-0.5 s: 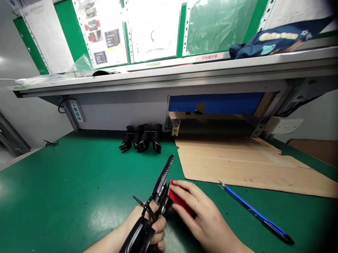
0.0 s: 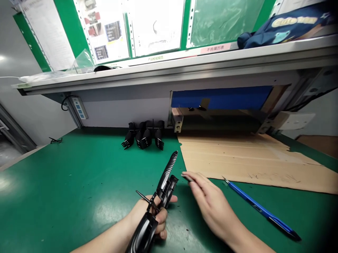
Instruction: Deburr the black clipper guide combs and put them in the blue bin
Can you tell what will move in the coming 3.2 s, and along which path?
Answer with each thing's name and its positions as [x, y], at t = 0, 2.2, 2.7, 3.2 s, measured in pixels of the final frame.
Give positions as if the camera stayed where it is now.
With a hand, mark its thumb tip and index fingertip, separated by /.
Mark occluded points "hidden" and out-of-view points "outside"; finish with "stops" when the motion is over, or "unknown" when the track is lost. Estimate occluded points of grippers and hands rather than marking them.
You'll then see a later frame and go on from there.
red scraper blade: [187, 177] hidden [178, 198] [187, 197]
sprue of black guide combs: [157, 202] hidden [166, 181] [153, 179]
right hand: [189, 191]/[180, 180] [139, 163]/[140, 155] [184, 196]/[183, 180] [195, 245]/[179, 226]

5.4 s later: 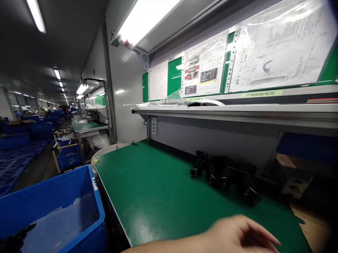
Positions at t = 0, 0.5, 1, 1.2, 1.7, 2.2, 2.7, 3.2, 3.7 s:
left hand: outside/[277, 243] outside outside outside outside outside outside outside outside

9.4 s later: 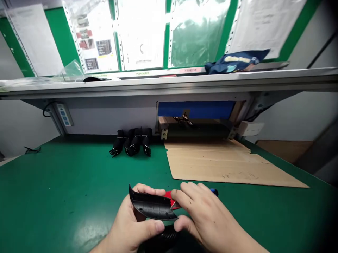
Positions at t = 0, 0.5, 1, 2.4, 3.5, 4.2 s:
blue utility knife: [203, 196] [196, 194] hidden hidden [206, 205] hidden
pair of black guide combs: [152, 207] [152, 204] [156, 209] [150, 194] [154, 203] [155, 200]
left hand: [161, 225]/[152, 194] [162, 215]/[153, 194] [168, 223]/[158, 202] [150, 192]/[147, 182] [155, 207]/[150, 189] [154, 202]/[148, 187]
right hand: [170, 225]/[172, 202] [168, 210]/[180, 209] [175, 218]/[185, 222] [171, 216]/[169, 203] [175, 212]/[182, 215] [182, 217]/[175, 209]

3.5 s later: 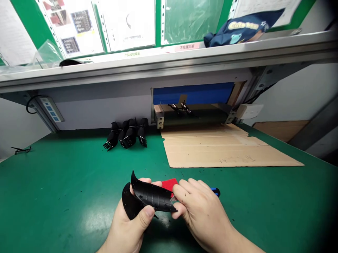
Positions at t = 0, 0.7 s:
right hand: [173, 205]/[181, 204] [180, 212]/[173, 200]

